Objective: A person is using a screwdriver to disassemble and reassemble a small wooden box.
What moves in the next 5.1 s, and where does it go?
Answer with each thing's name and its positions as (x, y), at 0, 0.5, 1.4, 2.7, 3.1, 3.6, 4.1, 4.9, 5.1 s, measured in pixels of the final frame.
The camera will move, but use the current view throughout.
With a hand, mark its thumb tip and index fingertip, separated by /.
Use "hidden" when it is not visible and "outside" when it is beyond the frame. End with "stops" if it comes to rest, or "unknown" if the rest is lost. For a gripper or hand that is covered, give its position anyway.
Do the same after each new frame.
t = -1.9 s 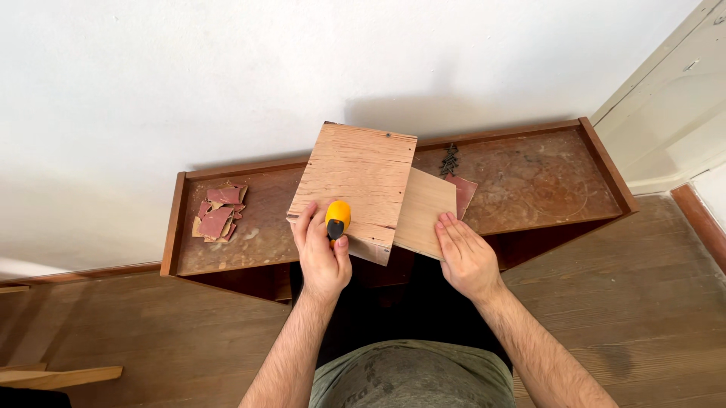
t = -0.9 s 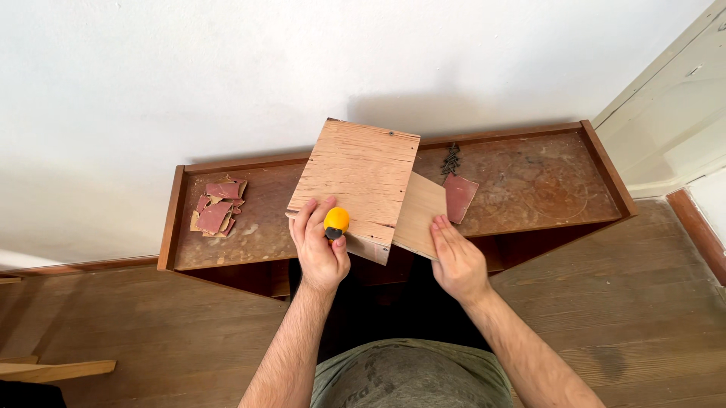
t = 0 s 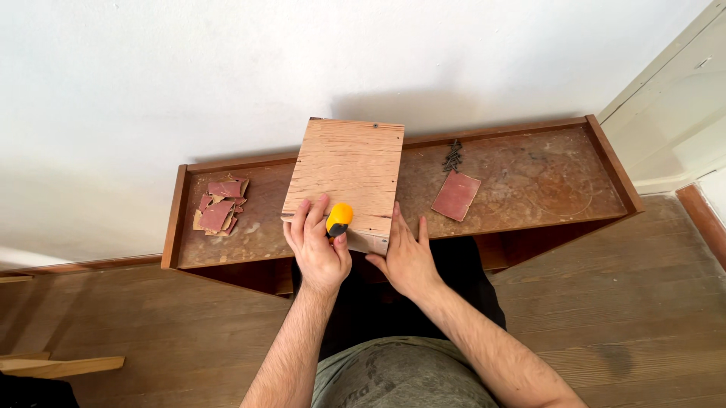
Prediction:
small plywood box: (346, 181) (335, 172) (344, 161) (342, 165) (342, 166) (343, 166) (343, 165) (343, 171) (343, 171)
yellow and black screwdriver: (338, 220) (337, 216) (386, 226) (458, 249) (452, 254) (447, 252) stops
left hand: (344, 237)/(333, 221) (348, 234)/(335, 220) (380, 236)/(369, 217) (366, 215)/(387, 174) (366, 215)/(387, 175) (367, 213)/(389, 174) (367, 205)/(390, 173) (426, 242)/(449, 233) (467, 266)/(473, 264)
right hand: (365, 256)/(395, 207) (370, 240)/(389, 198) (419, 263)/(423, 202) (475, 273)/(476, 258) (479, 268)/(456, 286) (451, 277)/(462, 260) (463, 271)/(447, 276) (463, 283)/(461, 283) (457, 289)/(466, 288)

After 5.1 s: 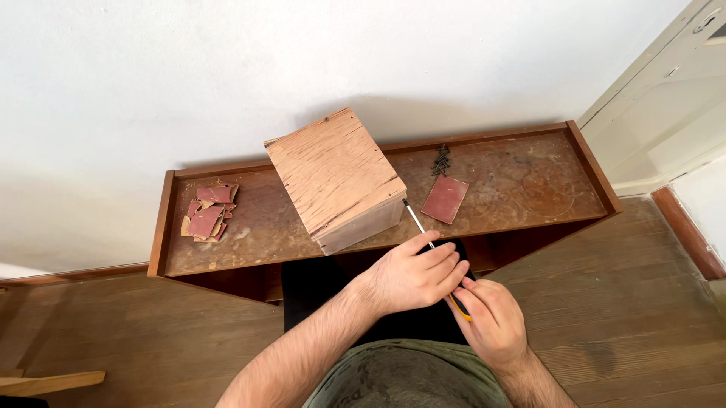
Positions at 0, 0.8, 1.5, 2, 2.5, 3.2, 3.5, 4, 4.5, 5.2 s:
yellow and black screwdriver: (438, 256) (445, 253) (443, 266) (442, 261) (454, 262) (447, 259) (451, 257) (449, 259) stops
left hand: (459, 269)/(464, 267) (471, 275)/(463, 283) (485, 316)/(461, 308) (474, 298)/(460, 299) (358, 228)/(379, 179) stops
right hand: (448, 291)/(457, 290) (475, 303)/(479, 287) (477, 309)/(476, 294) (481, 291)/(461, 301) (476, 286)/(453, 287) (475, 279)/(448, 286) (481, 277)/(454, 287) (478, 279)/(451, 289) (477, 279)/(451, 290) (454, 286)/(463, 266)

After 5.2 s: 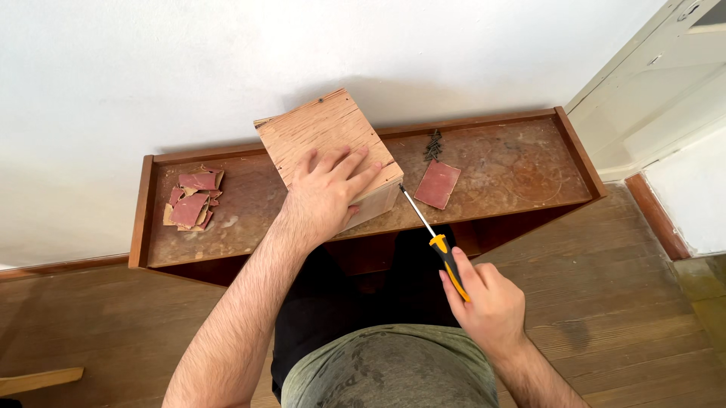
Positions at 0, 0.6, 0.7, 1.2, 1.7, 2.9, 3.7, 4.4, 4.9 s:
left hand: (353, 211)/(375, 166) (352, 211)/(375, 167) (353, 211)/(375, 166) (352, 211)/(375, 166) (353, 211)/(376, 167) (352, 210)/(375, 166) (352, 210)/(375, 166) (451, 250)/(445, 256) (449, 250)/(453, 250)
right hand: (447, 270)/(457, 250) (463, 261)/(437, 258) (457, 264)/(446, 251) (457, 266)/(443, 250) (463, 257)/(447, 245) (441, 270)/(445, 245) (446, 267)/(451, 240) (437, 281)/(458, 265) (470, 281)/(467, 302)

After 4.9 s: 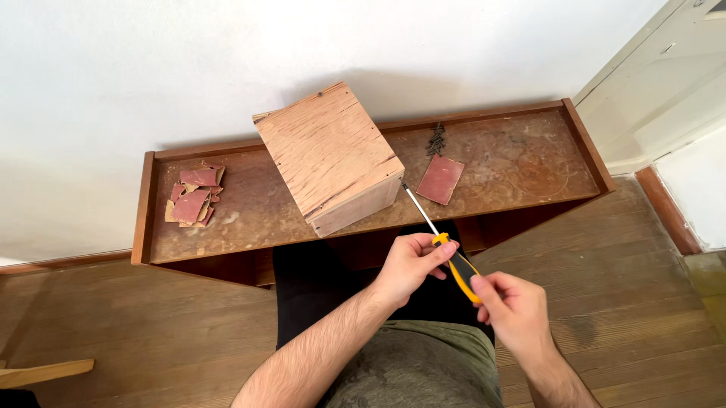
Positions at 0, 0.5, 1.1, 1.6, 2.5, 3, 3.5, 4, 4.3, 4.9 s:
yellow and black screwdriver: (441, 240) (440, 243) (442, 243) (443, 245) (445, 247) (449, 247) (445, 251) (439, 252) (443, 259) (401, 260)
left hand: (454, 247)/(458, 247) (450, 252)/(461, 243) (458, 249)/(449, 251) (462, 253)/(451, 257) (456, 252)/(463, 249) (454, 252)/(468, 245) (457, 255)/(462, 246) (452, 254)/(457, 247) (456, 261)/(459, 256) (408, 263)/(414, 259)
right hand: (475, 278)/(472, 300) (465, 290)/(469, 276) (458, 292)/(477, 279) (456, 290)/(475, 279) (453, 304)/(482, 269) (470, 296)/(482, 270) (457, 296)/(470, 272) (410, 184)/(414, 203) (408, 194)/(408, 202) (403, 195)/(410, 193)

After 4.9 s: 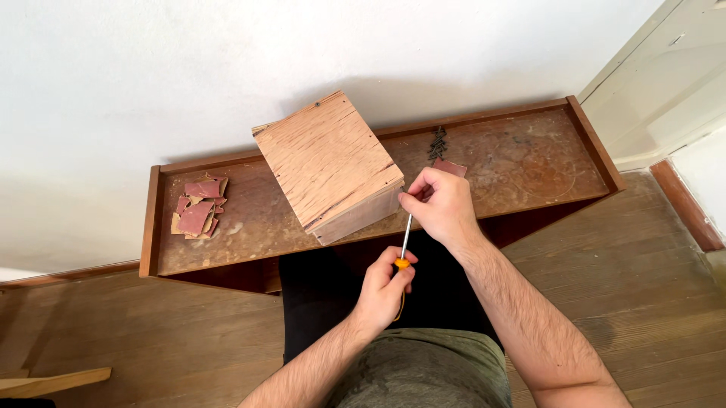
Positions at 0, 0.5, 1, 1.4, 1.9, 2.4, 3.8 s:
yellow and black screwdriver: (402, 263) (348, 253) (344, 205) (344, 206) (275, 198) (258, 176) (249, 171)
small dark screw: (403, 190) (404, 187) (405, 186) (455, 157) hidden hidden hidden
left hand: (409, 266)/(415, 262) (362, 246)/(351, 245) (334, 217)/(331, 206) (332, 218)/(331, 213) (299, 197)/(281, 202) (295, 172)/(267, 164) (277, 163)/(244, 148)
right hand: (401, 198)/(409, 196) (404, 195)/(407, 188) (410, 194)/(408, 199) (457, 160)/(457, 156) (435, 170)/(439, 155) (382, 205)/(393, 176) (393, 206)/(391, 194)

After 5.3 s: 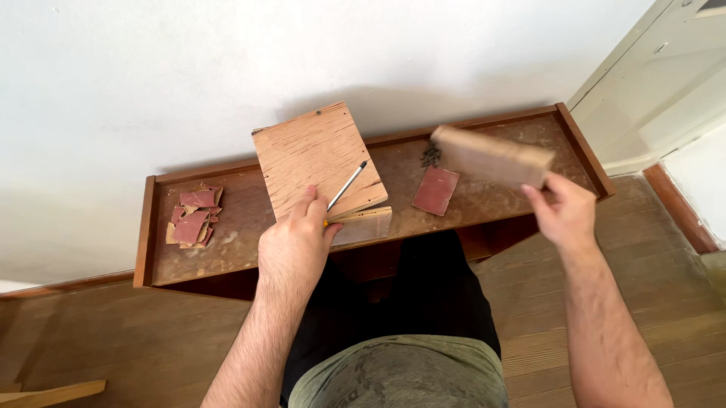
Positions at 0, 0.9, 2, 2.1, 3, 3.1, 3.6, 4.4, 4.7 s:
yellow and black screwdriver: (328, 212) (320, 217) (268, 220) (269, 220) (249, 221) (250, 222) (279, 224) (271, 203) (325, 132)
square light wood panel: (491, 156) (508, 151) stops
left hand: (336, 232)/(321, 204) (333, 230)/(317, 203) (300, 237)/(291, 203) (299, 237)/(293, 203) (277, 209)/(270, 204) (281, 211)/(266, 207) (297, 210)/(297, 229) (257, 206)/(276, 193) (348, 211)/(315, 166)
right hand: (523, 189)/(528, 177) (546, 141)/(552, 147) (385, 222)/(394, 218) (384, 218)/(392, 215) (383, 197)/(401, 178) (387, 182)/(393, 174) (385, 176)/(379, 179) (328, 238)/(333, 207) (356, 109)/(364, 90)

